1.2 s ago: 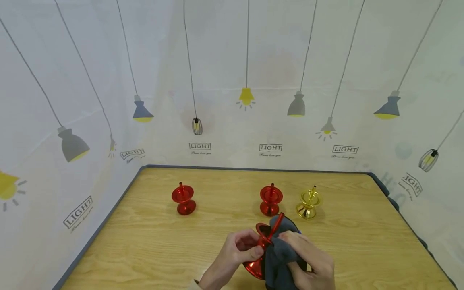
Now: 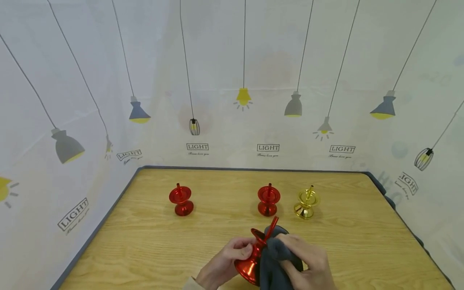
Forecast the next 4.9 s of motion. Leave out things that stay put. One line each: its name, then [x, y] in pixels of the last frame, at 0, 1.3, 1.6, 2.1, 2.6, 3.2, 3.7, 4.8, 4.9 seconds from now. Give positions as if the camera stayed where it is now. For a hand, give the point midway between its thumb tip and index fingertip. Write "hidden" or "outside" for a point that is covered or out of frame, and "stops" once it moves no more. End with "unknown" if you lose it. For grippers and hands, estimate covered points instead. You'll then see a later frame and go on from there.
dark gray cloth: [276, 261] [274, 257] [276, 259] [278, 258] [275, 257] [275, 256] [270, 257] stops
right hand: [273, 242] [272, 241] [273, 243] [275, 239] [275, 239] [272, 239] [268, 237] stops

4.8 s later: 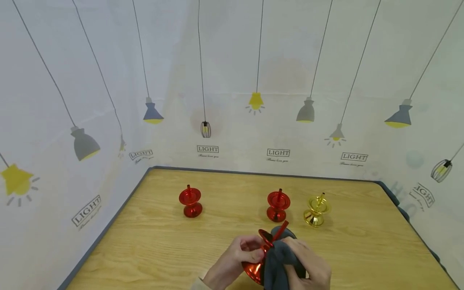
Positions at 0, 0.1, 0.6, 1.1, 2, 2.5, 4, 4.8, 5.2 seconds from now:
red metallic candle holder: [263, 251] [263, 251] [260, 254] [267, 249] [266, 254] [265, 254] [272, 243] stops
dark gray cloth: [280, 261] [280, 261] [279, 262] [283, 262] [286, 263] [285, 265] stops
left hand: [266, 242] [265, 243] [261, 245] [269, 241] [267, 246] [264, 243] [268, 234] [271, 233] [271, 231]
right hand: [277, 241] [276, 241] [276, 244] [280, 242] [282, 243] [284, 244] stops

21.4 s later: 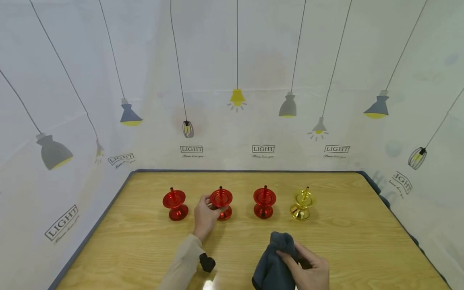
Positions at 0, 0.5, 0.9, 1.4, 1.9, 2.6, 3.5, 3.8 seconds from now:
dark gray cloth: [274, 263] [271, 263] [265, 265] [261, 265] [264, 264] [266, 264] [279, 258] [287, 257]
red metallic candle holder: [176, 205] [176, 205] [176, 205] [176, 205] [176, 204] [184, 204] [242, 243] [253, 255]
left hand: [222, 198] [221, 201] [200, 216] [179, 206] [181, 202] [191, 200] [247, 238] [259, 249]
right hand: [280, 238] [277, 238] [269, 239] [266, 239] [270, 238] [271, 239] [289, 229] [293, 226]

